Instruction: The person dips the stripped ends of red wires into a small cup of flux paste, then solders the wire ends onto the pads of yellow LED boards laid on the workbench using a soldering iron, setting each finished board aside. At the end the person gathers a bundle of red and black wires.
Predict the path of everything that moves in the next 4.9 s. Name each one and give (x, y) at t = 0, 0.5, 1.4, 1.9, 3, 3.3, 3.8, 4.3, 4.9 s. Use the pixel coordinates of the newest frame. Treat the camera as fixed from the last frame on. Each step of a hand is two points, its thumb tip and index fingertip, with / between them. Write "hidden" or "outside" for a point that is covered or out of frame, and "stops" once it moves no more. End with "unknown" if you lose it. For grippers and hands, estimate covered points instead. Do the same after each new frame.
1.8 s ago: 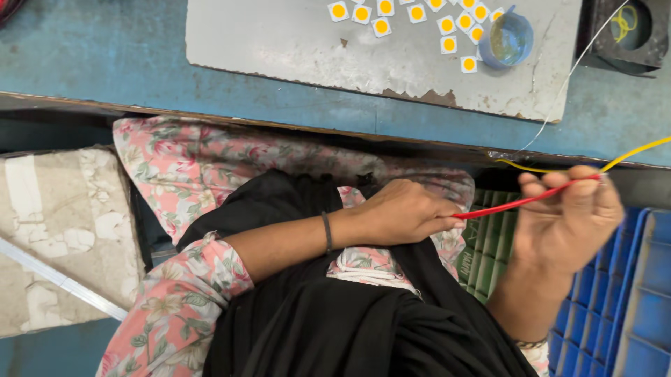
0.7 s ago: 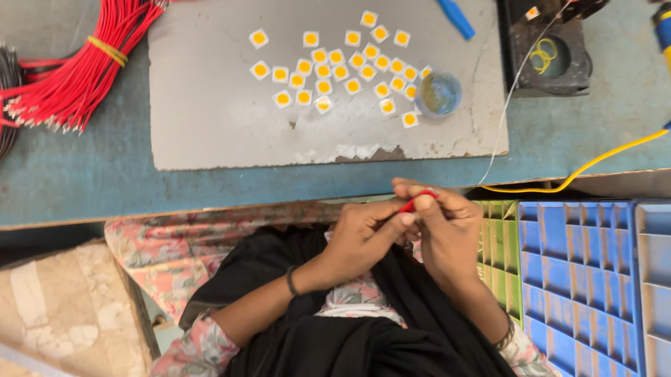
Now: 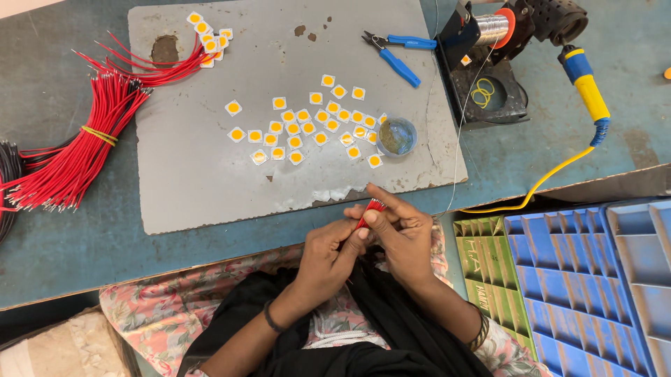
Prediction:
small bunch of red wires: (367, 217) (381, 201) (344, 201) (260, 224) (348, 268) (339, 265) (336, 263) (338, 257) (336, 256)
small blue flux cup: (396, 137) (396, 137) (396, 137) (396, 137) (380, 254) (367, 250) (362, 251) (363, 242) (371, 231)
left hand: (363, 230)/(364, 236) (377, 217)/(371, 231) (339, 213)/(340, 209) (260, 235)/(274, 233) (347, 271)/(336, 288) (337, 266)/(320, 283) (334, 261)/(320, 278) (335, 256)/(325, 273) (333, 258)/(320, 271)
right hand: (369, 214)/(369, 187) (385, 200)/(385, 172) (406, 141)/(396, 126) (399, 168)/(421, 100) (376, 269)/(416, 236) (370, 265)/(408, 229) (366, 266)/(401, 229) (366, 260)/(396, 220) (372, 250)/(413, 205)

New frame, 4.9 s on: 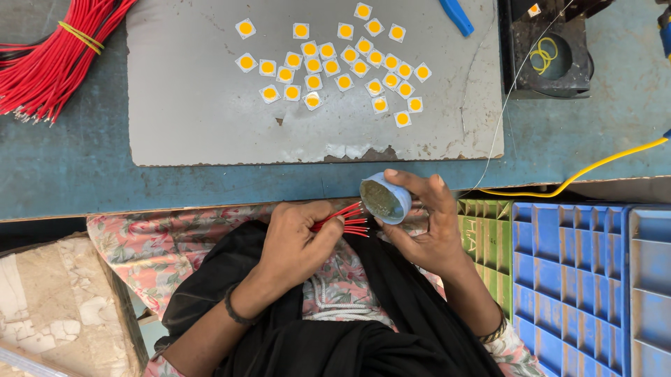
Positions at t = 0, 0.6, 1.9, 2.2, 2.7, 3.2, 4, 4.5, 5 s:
small bunch of red wires: (340, 219) (340, 226) (343, 228) (343, 229) (342, 228) (343, 230) (330, 215) (327, 210) (325, 208)
small blue flux cup: (385, 198) (373, 212) (380, 209) (378, 210) (383, 205) (384, 203) (390, 195) (388, 195) (383, 197)
left hand: (336, 220)/(320, 232) (339, 225)/(330, 234) (338, 224)/(330, 242) (338, 225)/(334, 242) (338, 226)/(325, 236) (339, 228)/(328, 236) (332, 218)/(323, 226) (328, 212)/(322, 222) (330, 210)/(322, 220)
right hand: (379, 218)/(436, 175) (370, 233)/(418, 193) (376, 229)/(428, 191) (374, 229)/(425, 192) (378, 226)/(432, 183) (380, 224)/(432, 180) (384, 216)/(443, 167) (383, 217)/(441, 166) (378, 219)/(438, 164)

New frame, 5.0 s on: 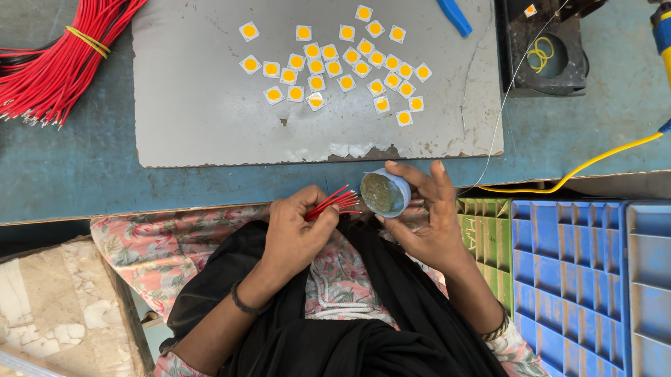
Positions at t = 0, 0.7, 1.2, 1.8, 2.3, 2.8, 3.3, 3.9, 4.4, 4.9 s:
small bunch of red wires: (327, 205) (327, 205) (326, 207) (327, 210) (325, 212) (324, 211) (327, 212) (344, 239) (327, 221) (327, 223)
small blue flux cup: (385, 193) (377, 195) (375, 199) (367, 208) (377, 198) (380, 197) (384, 195) (391, 195) (390, 195) (376, 207)
left hand: (332, 207)/(325, 217) (332, 207)/(324, 218) (331, 210)/(323, 219) (335, 213)/(320, 222) (333, 212)/(322, 222) (330, 214)/(330, 216) (326, 218)/(335, 216) (345, 238)/(348, 212) (331, 225)/(333, 226) (333, 228)/(323, 232)
right hand: (380, 215)/(438, 159) (374, 218)/(434, 158) (371, 220)/(434, 164) (365, 231)/(419, 177) (374, 220)/(435, 170) (376, 219)/(437, 168) (381, 220)/(449, 157) (383, 223)/(461, 146) (383, 221)/(459, 151) (372, 234)/(438, 172)

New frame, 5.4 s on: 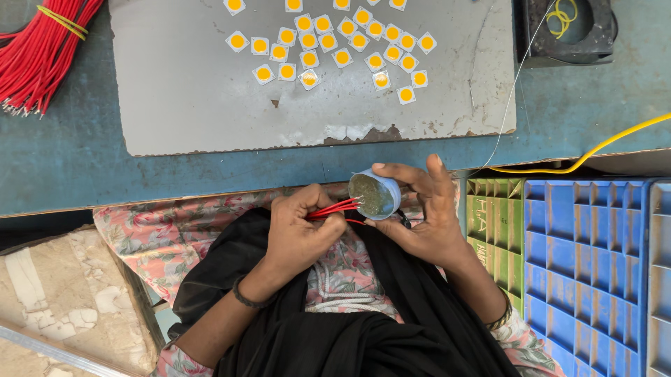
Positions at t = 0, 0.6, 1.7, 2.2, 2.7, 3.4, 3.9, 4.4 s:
small bunch of red wires: (329, 209) (323, 205) (314, 195) (315, 193) (317, 200) (322, 207) (153, 171) (181, 135)
small blue flux cup: (373, 195) (376, 189) (375, 190) (390, 184) (383, 183) (371, 189) (481, 66) (486, 25)
left hand: (337, 214)/(328, 218) (328, 209)/(323, 213) (324, 197)/(327, 186) (324, 194)/(326, 187) (330, 201)/(326, 207) (333, 206)/(324, 215) (177, 165)/(163, 169) (214, 116)/(210, 128)
right hand: (370, 222)/(432, 154) (373, 215)/(438, 150) (374, 216)/(442, 146) (386, 216)/(471, 134) (379, 211)/(452, 148) (369, 213)/(428, 161) (454, 95)/(574, 33) (317, 53)/(302, 32)

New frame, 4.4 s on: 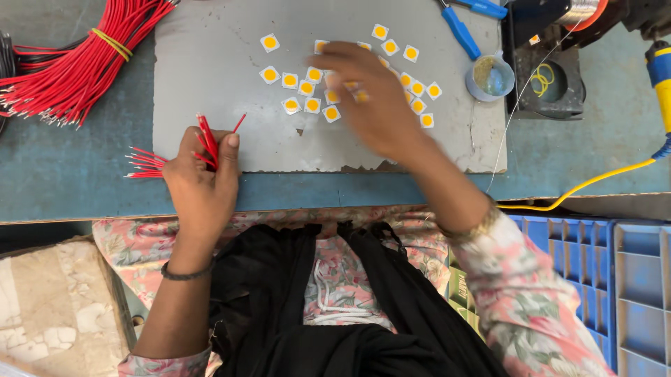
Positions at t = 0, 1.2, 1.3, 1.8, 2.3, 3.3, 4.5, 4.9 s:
small bunch of red wires: (201, 152) (259, 151) (262, 156) (265, 161) (267, 158) (249, 150) (258, 154) (258, 152)
yellow and blue soldering iron: (662, 75) hidden hidden hidden hidden (658, 88) (603, 176) (627, 164)
left hand: (235, 136)/(229, 147) (309, 162)/(299, 153) (313, 167)/(311, 152) (314, 167)/(323, 145) (314, 162)/(324, 143) (302, 165)/(311, 147) (311, 164)/(317, 148) (313, 164)/(316, 149)
right hand: (336, 87)/(324, 68) (341, 160)/(338, 145) (340, 161)/(338, 148) (353, 155)/(348, 139) (410, 153)/(408, 142) (661, 64)/outside (634, 167)/(609, 172) (651, 154)/(633, 162)

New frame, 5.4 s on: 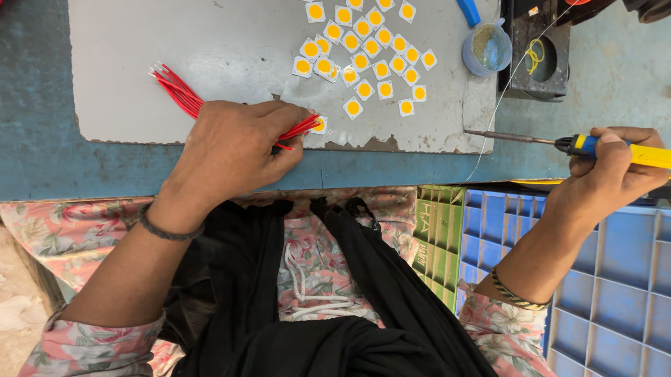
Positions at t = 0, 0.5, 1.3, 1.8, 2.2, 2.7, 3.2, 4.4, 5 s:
yellow and blue soldering iron: (598, 148) (598, 151) (592, 152) (592, 151) (584, 171) (590, 154) (587, 166) (574, 184) (548, 147)
right hand: (617, 137)/(609, 141) (613, 142)/(614, 142) (604, 144)/(608, 144) (604, 140)/(604, 140) (576, 165)/(587, 161) (591, 150)/(589, 145) (575, 164)/(580, 162) (555, 179)/(565, 171) (568, 137)/(545, 142)

